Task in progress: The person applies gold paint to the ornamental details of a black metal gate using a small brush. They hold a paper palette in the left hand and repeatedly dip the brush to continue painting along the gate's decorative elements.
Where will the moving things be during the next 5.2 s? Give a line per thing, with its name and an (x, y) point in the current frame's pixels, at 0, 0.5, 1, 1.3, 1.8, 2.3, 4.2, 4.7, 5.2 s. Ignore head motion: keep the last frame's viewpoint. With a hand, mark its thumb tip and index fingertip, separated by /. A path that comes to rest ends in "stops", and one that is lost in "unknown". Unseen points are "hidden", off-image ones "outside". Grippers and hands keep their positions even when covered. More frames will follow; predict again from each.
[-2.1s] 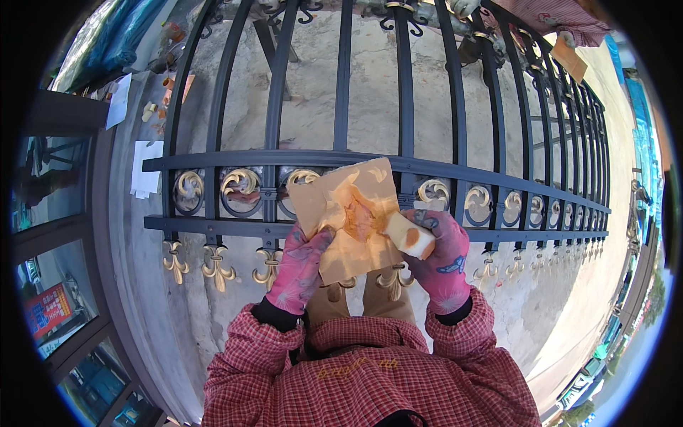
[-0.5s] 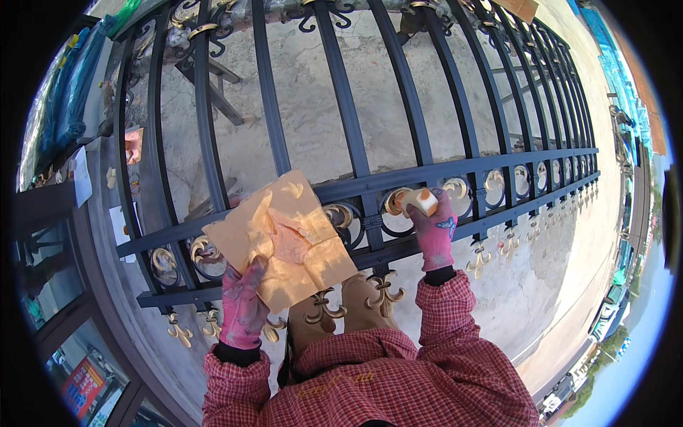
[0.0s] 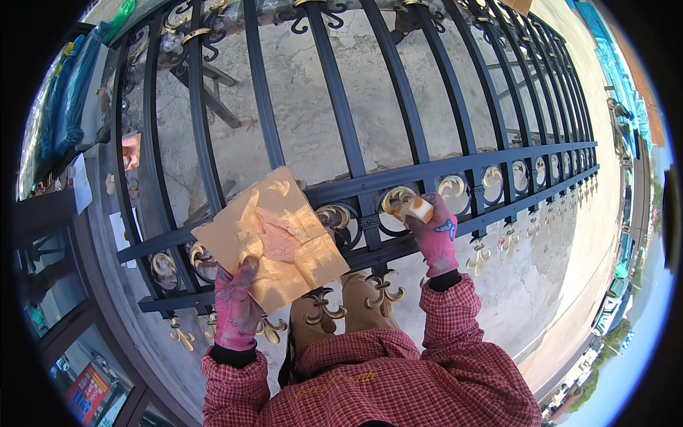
brown paper palette with gold paint: (271, 238) (264, 254) (247, 273) (233, 266) (225, 260) (222, 256) (170, 282) (166, 278) (164, 277)
small white paint-stained sponge: (413, 208) (391, 233) (291, 289) (356, 235) (342, 216) (362, 219) (293, 225) stops
left hand: (250, 262)/(244, 238) (241, 279)/(239, 255) (225, 292)/(222, 267) (212, 286)/(208, 260) (206, 282)/(204, 258) (201, 279)/(201, 256) (156, 298)/(157, 278) (152, 297)/(153, 277) (150, 296)/(151, 277)
right hand: (405, 216)/(418, 200) (379, 241)/(392, 218) (302, 296)/(294, 273) (350, 236)/(361, 223) (342, 225)/(350, 207) (353, 227)/(368, 216) (287, 232)/(299, 222) (281, 234)/(293, 222) (279, 234)/(291, 221)

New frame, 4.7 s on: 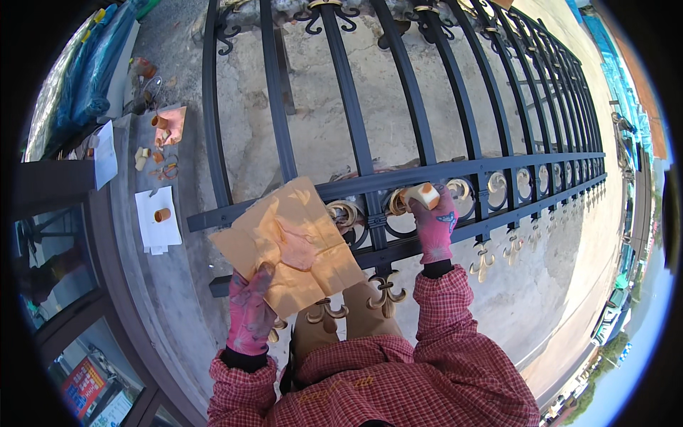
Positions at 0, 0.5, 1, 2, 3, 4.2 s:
brown paper palette with gold paint: (287, 246) (282, 244) (276, 243) (249, 261) (215, 259) (199, 258)
small white paint-stained sponge: (420, 196) (420, 198) (410, 213) (287, 282) (349, 214) (349, 221)
left hand: (265, 269)/(261, 245) (259, 269)/(256, 246) (253, 267)/(248, 242) (232, 282)/(228, 256) (194, 279)/(192, 254) (180, 277)/(176, 254)
right hand: (409, 203)/(421, 193) (408, 203)/(420, 192) (402, 217)/(410, 199) (297, 286)/(288, 263) (347, 221)/(360, 204) (349, 228)/(357, 209)

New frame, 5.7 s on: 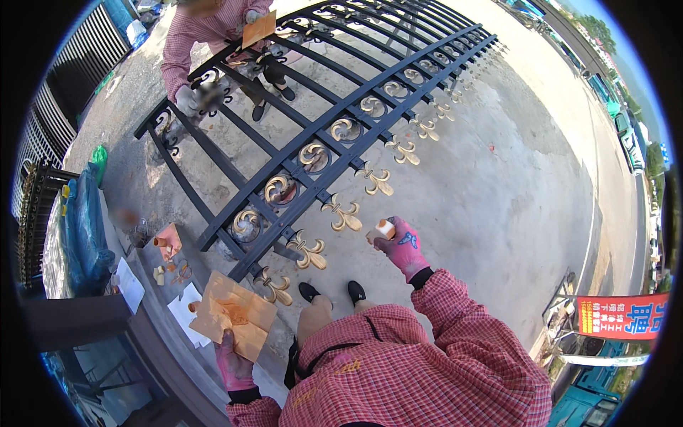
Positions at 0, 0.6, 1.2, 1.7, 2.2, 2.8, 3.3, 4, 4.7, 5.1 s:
brown paper palette with gold paint: (233, 315) (238, 335) (225, 322) (223, 304) (209, 283) (200, 282) (196, 285) (205, 292) (192, 298) (194, 297)
small white paint-stained sponge: (382, 231) (396, 227) (295, 254) (233, 297) (259, 215) (258, 214) (256, 220) (250, 266) (283, 318) (287, 284)
left hand: (225, 331)/(220, 317) (237, 356)/(223, 341) (218, 338)/(211, 325) (216, 317)/(210, 302) (201, 300)/(199, 289) (190, 297)/(192, 290) (187, 300)/(190, 291) (197, 307)/(195, 295) (182, 310)/(183, 300) (181, 311)/(184, 300)
right hand: (375, 244)/(384, 226) (397, 239)/(398, 220) (293, 265)/(291, 242) (245, 302)/(221, 286) (255, 223)/(260, 206) (258, 220)/(261, 206) (258, 231)/(258, 215) (252, 282)/(242, 258) (288, 315)/(281, 299) (293, 286)/(286, 271)

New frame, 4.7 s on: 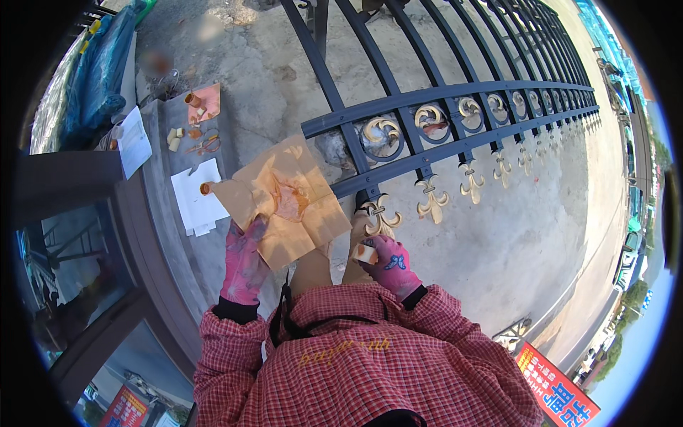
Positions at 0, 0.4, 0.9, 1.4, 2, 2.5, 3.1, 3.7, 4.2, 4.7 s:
brown paper palette with gold paint: (281, 201) (283, 200) (286, 195) (311, 198) (347, 205) (413, 203) (417, 190) (402, 171) (408, 161) (448, 167)
small white paint-stained sponge: (365, 254) (386, 220) (452, 224) (456, 191) (415, 221) (461, 214) (468, 199) (488, 182) (492, 199) (496, 177)
left hand: (262, 217)/(255, 197) (260, 217)/(256, 197) (266, 212)/(259, 191) (294, 218)/(280, 195) (336, 225)/(318, 202) (397, 220)/(387, 197) (407, 203)/(391, 183) (392, 181)/(373, 162) (397, 170)/(378, 152) (446, 179)/(424, 159)
right hand: (371, 253)/(374, 233) (390, 224)/(395, 206) (443, 229)/(455, 220) (453, 202)/(454, 188) (428, 216)/(429, 204) (462, 220)/(473, 195) (466, 202)/(474, 190) (480, 188)/(487, 176) (486, 202)/(494, 193) (496, 187)/(503, 178)

